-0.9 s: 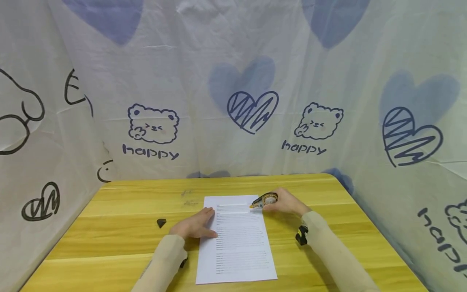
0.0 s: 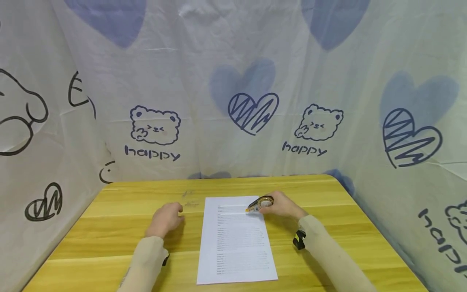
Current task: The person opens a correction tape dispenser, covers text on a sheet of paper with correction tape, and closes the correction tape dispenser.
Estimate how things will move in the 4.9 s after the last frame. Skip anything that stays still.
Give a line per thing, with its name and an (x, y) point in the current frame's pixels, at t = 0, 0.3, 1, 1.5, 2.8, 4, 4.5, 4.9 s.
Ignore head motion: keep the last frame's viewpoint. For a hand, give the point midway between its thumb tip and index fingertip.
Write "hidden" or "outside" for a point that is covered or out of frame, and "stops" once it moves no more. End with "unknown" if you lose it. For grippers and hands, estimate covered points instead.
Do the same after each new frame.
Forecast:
correction tape dispenser: (260, 204) (260, 205) (259, 205) (260, 205) (252, 203) (241, 204) (239, 205) (237, 206)
small dark dispenser cap: hidden hidden hidden hidden (196, 206) (216, 206) (220, 208) (221, 207)
left hand: (185, 212) (175, 215) (167, 220) (166, 219) (206, 204) (224, 205) stops
right hand: (257, 206) (257, 207) (256, 207) (257, 207) (248, 205) (237, 204) (234, 205) (233, 205)

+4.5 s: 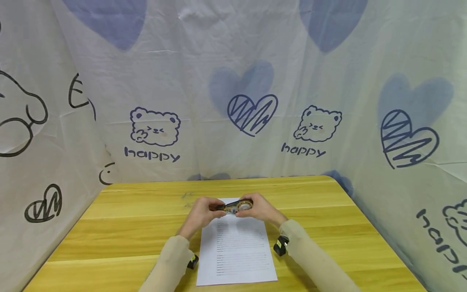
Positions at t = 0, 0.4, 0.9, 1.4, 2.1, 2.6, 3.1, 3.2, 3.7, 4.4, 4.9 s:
correction tape dispenser: (239, 206) (237, 207) (237, 206) (237, 207) (235, 207) (234, 210) (236, 208) (237, 208) (248, 205) (278, 201) (296, 201)
small dark dispenser cap: (220, 208) (220, 208) (221, 208) (221, 209) (221, 207) (222, 206) (224, 204) (225, 203) (237, 201) (270, 195) (289, 196)
left hand: (225, 207) (226, 207) (226, 208) (226, 209) (226, 205) (226, 203) (224, 201) (223, 202) (215, 202) (205, 200) (202, 199)
right hand: (234, 206) (233, 206) (232, 206) (232, 208) (229, 206) (228, 207) (232, 205) (233, 205) (245, 204) (274, 200) (292, 200)

